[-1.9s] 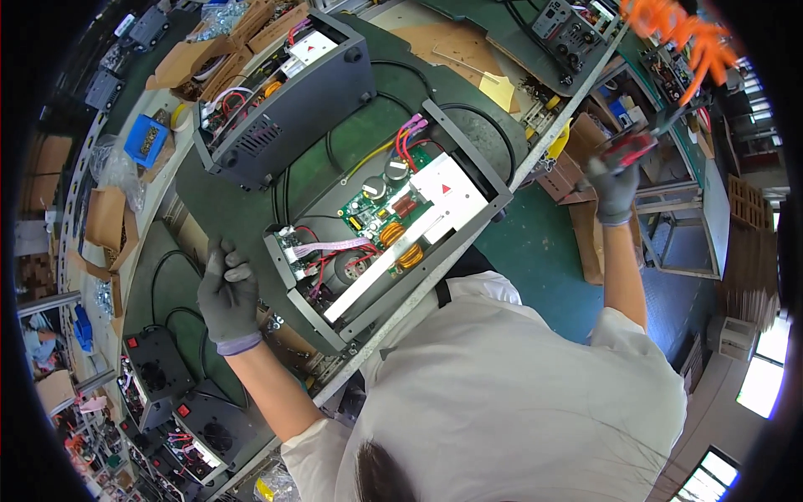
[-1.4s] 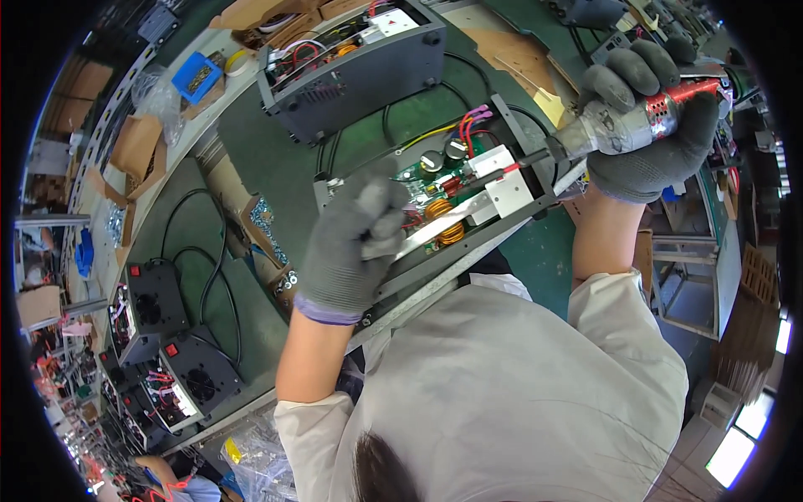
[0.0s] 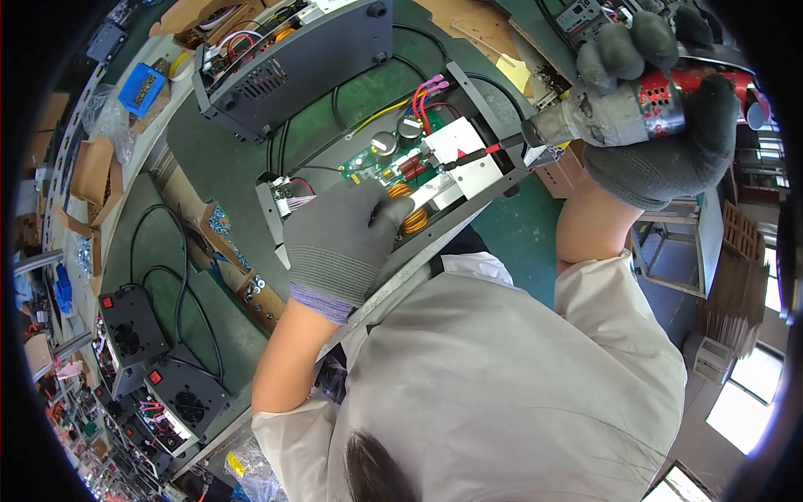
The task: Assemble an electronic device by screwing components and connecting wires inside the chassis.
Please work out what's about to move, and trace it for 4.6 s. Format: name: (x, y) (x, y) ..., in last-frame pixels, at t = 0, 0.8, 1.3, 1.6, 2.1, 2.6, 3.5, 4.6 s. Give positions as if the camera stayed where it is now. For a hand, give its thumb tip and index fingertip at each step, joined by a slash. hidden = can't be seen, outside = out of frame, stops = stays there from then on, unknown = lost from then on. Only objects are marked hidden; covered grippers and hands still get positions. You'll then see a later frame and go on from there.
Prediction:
red and silver pneumatic screwdriver: (634, 110) (597, 145) (564, 202) (557, 199) (598, 183) (649, 140) (614, 93) (629, 116)
left hand: (401, 201)/(377, 212) (408, 208)/(389, 212) (415, 206)/(389, 212) (418, 206)/(388, 215) (365, 157)/(373, 148) (358, 141)/(387, 147) (329, 140)/(359, 144) (322, 129)/(378, 142)
right hand: (729, 104)/(683, 10) (681, 166)/(625, 13) (562, 231)/(561, 118) (526, 232)/(538, 152) (506, 221)/(535, 134) (612, 71)/outside (714, 106)/(682, 7) (725, 132)/(697, 25)

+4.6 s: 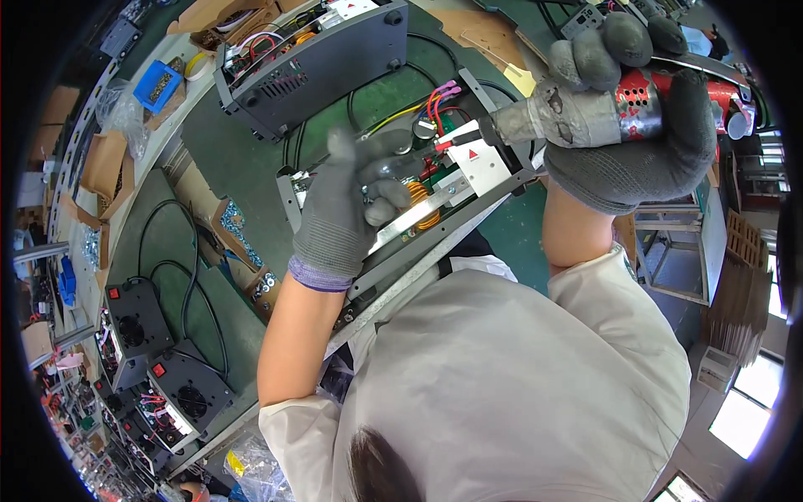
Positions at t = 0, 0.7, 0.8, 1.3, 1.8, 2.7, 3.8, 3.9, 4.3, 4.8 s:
red and silver pneumatic screwdriver: (621, 110) (601, 143) (595, 151) (584, 148) (567, 115) (566, 54) outside outside outside outside
left hand: (343, 127)/(392, 142) (367, 150)/(390, 139) (360, 146)/(384, 139) (361, 149)/(380, 130) (365, 136)/(391, 141) (335, 136)/(375, 150) (273, 33)/(280, 42) (277, 33)/(273, 38) (295, 36)/(291, 51) (313, 36)/(300, 66)
right hand: (709, 118)/(677, 24) (644, 140)/(609, 49) (632, 154)/(598, 61) (565, 153)/(578, 105) (535, 115)/(514, 18) (664, 56)/outside unknown

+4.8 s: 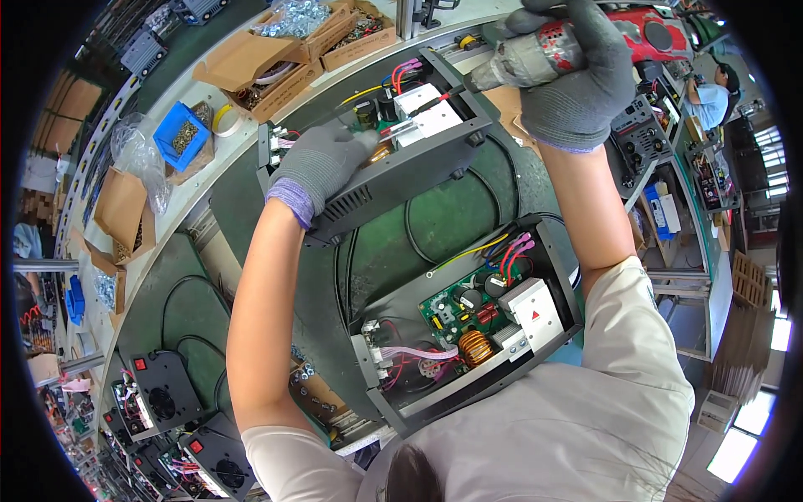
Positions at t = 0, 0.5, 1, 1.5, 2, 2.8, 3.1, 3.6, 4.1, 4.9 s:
red and silver pneumatic screwdriver: (558, 49) (494, 39) (451, 37) (411, 34) (384, 42) (377, 6) outside outside outside (431, 4)
left hand: (373, 134)/(353, 160) (379, 148)/(350, 159) (384, 149)/(353, 159) (382, 151)/(350, 164) (385, 152)/(351, 167) (304, 133)/(305, 106) (308, 120)/(307, 96) (296, 98)/(314, 96) (288, 101)/(309, 92) (267, 90)/(310, 82)
right hand: (599, 13)/outside outside outside outside outside outside outside outside outside outside

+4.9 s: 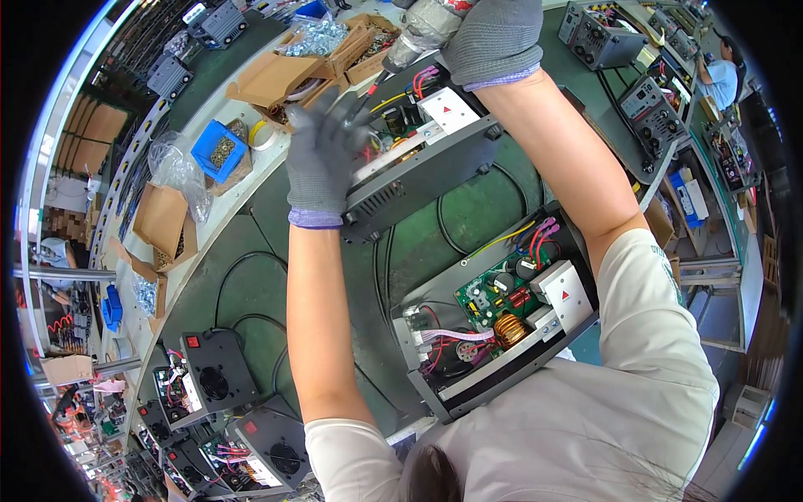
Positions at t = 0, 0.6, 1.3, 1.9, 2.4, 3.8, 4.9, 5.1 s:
red and silver pneumatic screwdriver: (433, 19) (473, 37) (459, 37) (420, 44) (424, 50) (551, 324) (565, 312) (558, 315)
left hand: (302, 102)/(339, 94) (339, 107)/(360, 104) (341, 107)/(362, 104) (337, 106)/(359, 103) (337, 109)/(354, 105) (472, 367)/(503, 317) (493, 409)/(408, 353) (492, 409)/(410, 361)
right hand: outside outside outside outside/(380, 8) (377, 6)/(385, 7) (571, 347)/(549, 283) (602, 319)/(570, 271) (596, 319)/(564, 273)

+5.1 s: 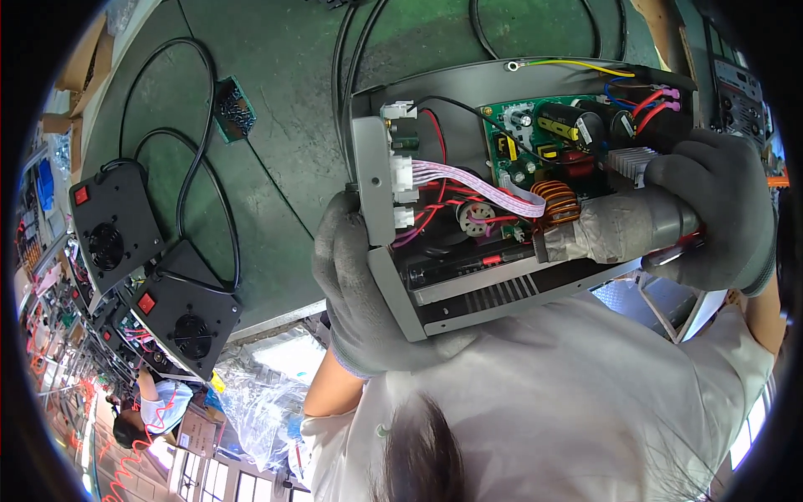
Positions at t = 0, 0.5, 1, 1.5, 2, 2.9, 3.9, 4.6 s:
red and silver pneumatic screwdriver: (624, 226) (620, 232) (610, 217) hidden hidden hidden hidden hidden
left hand: (484, 325)/(371, 212) (480, 310)/(382, 201) (468, 310)/(388, 228) (326, 117)/(179, 47) outside unknown
right hand: (662, 264)/(664, 178) (645, 268)/(651, 176) (653, 239)/(653, 178) unknown

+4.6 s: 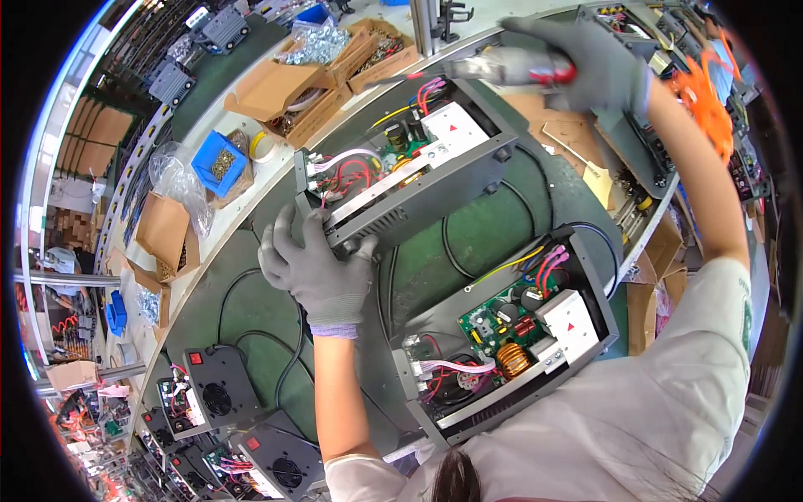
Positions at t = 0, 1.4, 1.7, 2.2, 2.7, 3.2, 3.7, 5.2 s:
red and silver pneumatic screwdriver: (514, 68) (653, 379) (676, 315) (595, 263) (542, 39) (495, 58) (493, 67) (427, 73)
left hand: (370, 240)/(322, 214) (564, 427)/(573, 341) (650, 389)/(630, 322) (575, 265)/(570, 234) (435, 202)/(421, 151) (434, 197)/(430, 150) (435, 196)/(414, 148) (431, 194)/(416, 147)
right hand: (566, 89)/(515, 19) (695, 384)/(682, 357) (705, 374)/(738, 317) (694, 217)/(565, 51) outside outside outside (345, 11)/(354, 26)

